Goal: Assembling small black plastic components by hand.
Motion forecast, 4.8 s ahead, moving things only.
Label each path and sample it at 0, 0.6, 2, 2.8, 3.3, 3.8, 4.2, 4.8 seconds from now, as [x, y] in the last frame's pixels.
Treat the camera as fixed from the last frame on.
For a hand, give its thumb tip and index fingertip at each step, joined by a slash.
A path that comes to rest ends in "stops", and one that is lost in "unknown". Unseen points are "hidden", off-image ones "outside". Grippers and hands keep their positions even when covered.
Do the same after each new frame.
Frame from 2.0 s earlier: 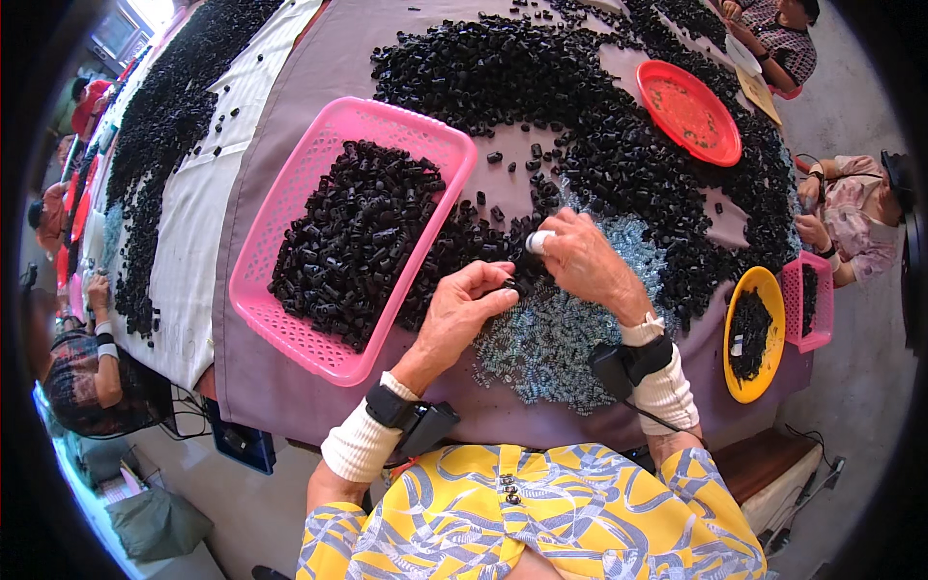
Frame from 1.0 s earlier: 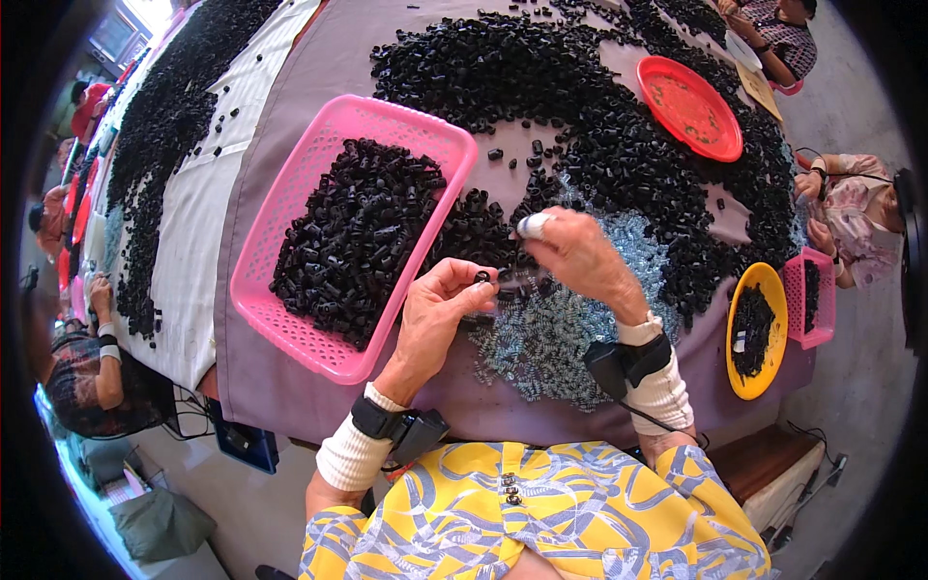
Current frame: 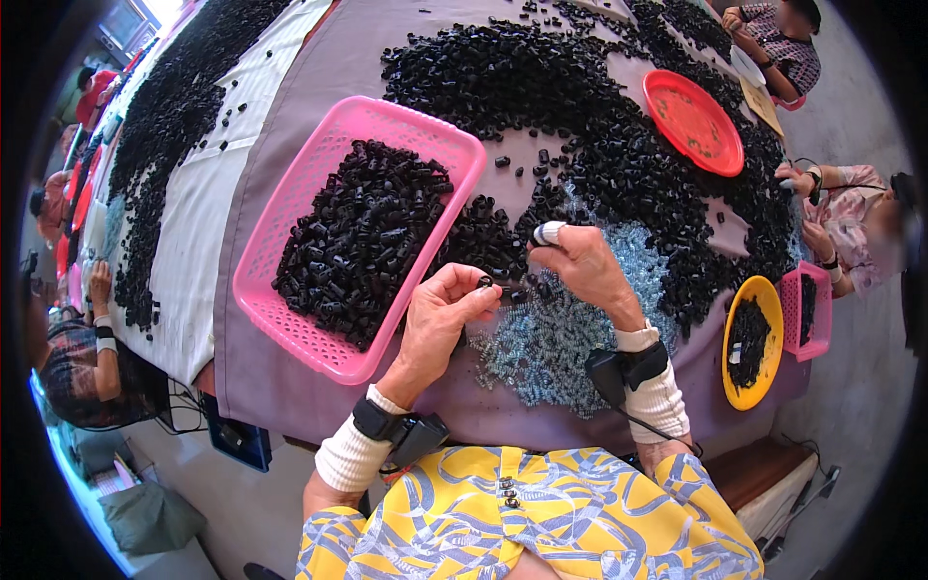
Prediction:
small black plastic socket: [486, 281] [481, 255] [468, 254] [479, 255] [478, 255] [488, 261] stops
left hand: [489, 290]/[488, 283] [485, 262]/[483, 250] [473, 263]/[471, 248] [479, 261]/[478, 244] [482, 264]/[479, 249] [491, 274]/[488, 247] stops
right hand: [533, 256]/[538, 252] [509, 258]/[498, 248] [499, 269]/[497, 251] [499, 272]/[506, 253] [509, 269]/[509, 251] [505, 258]/[520, 246] [504, 266]/[516, 253] [505, 265]/[516, 254]

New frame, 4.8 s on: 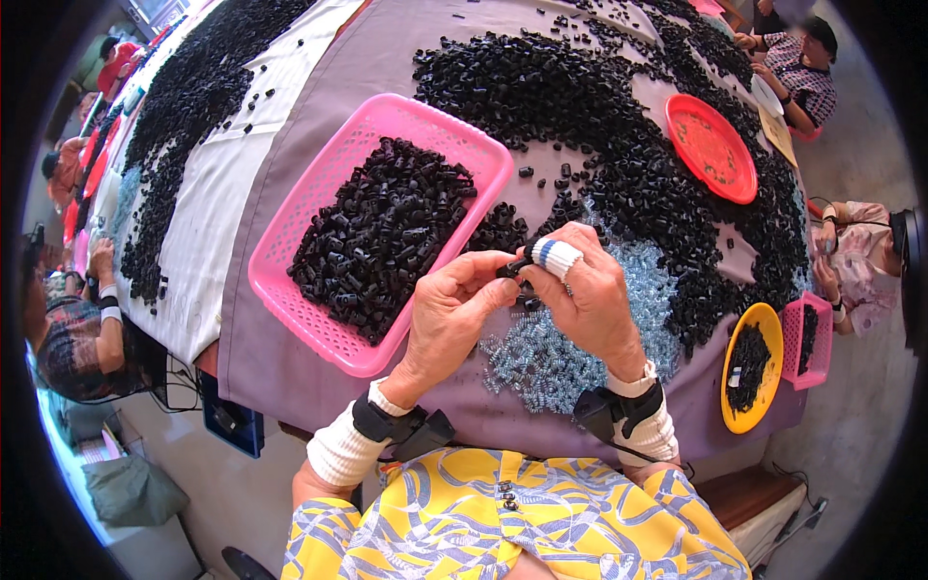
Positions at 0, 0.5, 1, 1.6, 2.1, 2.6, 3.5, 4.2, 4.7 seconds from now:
right hand: [525, 272]/[536, 261] [525, 274]/[536, 257] [523, 279]/[532, 268] [528, 283]/[530, 265] [522, 289]/[528, 281] [524, 294]/[531, 283] [518, 294]/[525, 288] [528, 285]/[534, 287] [533, 287]/[538, 285]

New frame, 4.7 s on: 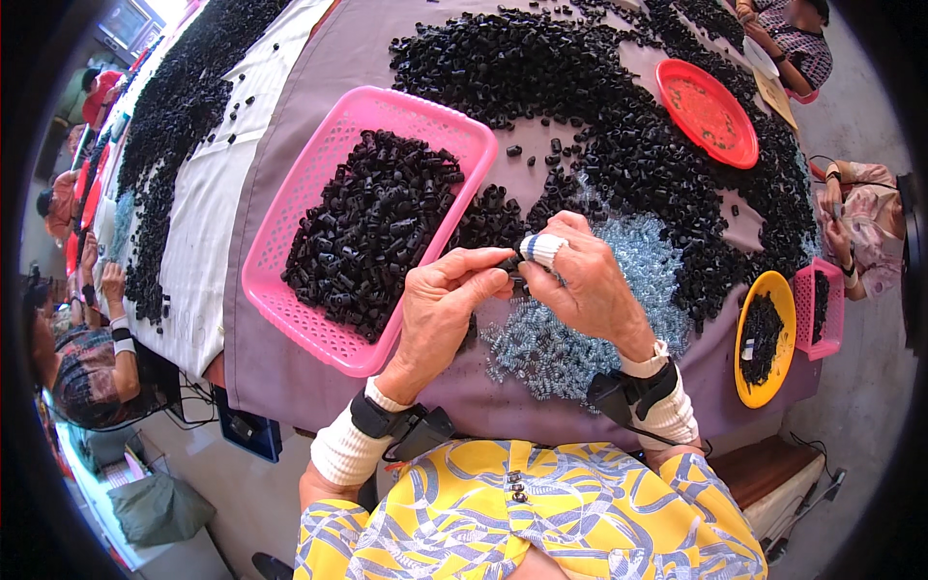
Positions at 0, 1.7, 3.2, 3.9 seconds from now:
small black plastic socket: [509, 264] hidden [382, 236] hidden
left hand: [499, 275]/[506, 251] [490, 269]/[510, 274] [388, 248]/[382, 227] [489, 302]/[493, 286]
right hand: [528, 272]/[533, 269] [508, 290]/[518, 274] [566, 245]/[573, 233] [551, 269]/[554, 262]

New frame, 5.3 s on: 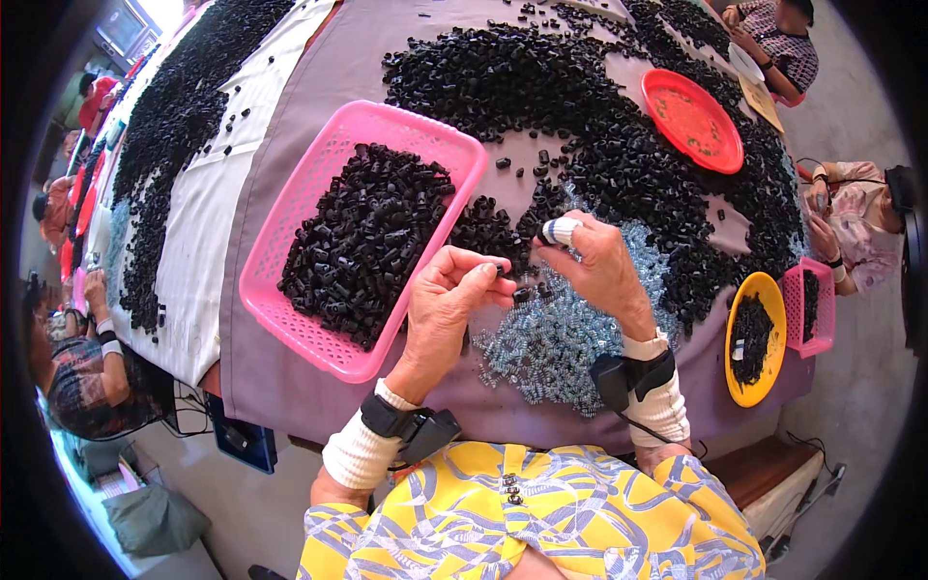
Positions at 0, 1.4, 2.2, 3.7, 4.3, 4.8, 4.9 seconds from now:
small black plastic socket: [499, 270] [494, 287] [497, 288] [488, 274] [471, 251] [476, 241] [478, 240]
small black plastic insert: hidden hidden hidden hidden [492, 255] [495, 239] [493, 237]
left hand: [487, 265]/[492, 267] [494, 297]/[498, 276] [496, 300]/[501, 277] [492, 285]/[493, 268] [478, 259]/[481, 245] [481, 253]/[483, 230] [482, 253]/[484, 228]
right hand: [536, 264]/[539, 249] [506, 288]/[513, 273] [510, 293]/[514, 279] [532, 269]/[537, 259] [500, 263]/[508, 257] [507, 242]/[513, 232] [504, 239]/[509, 228]

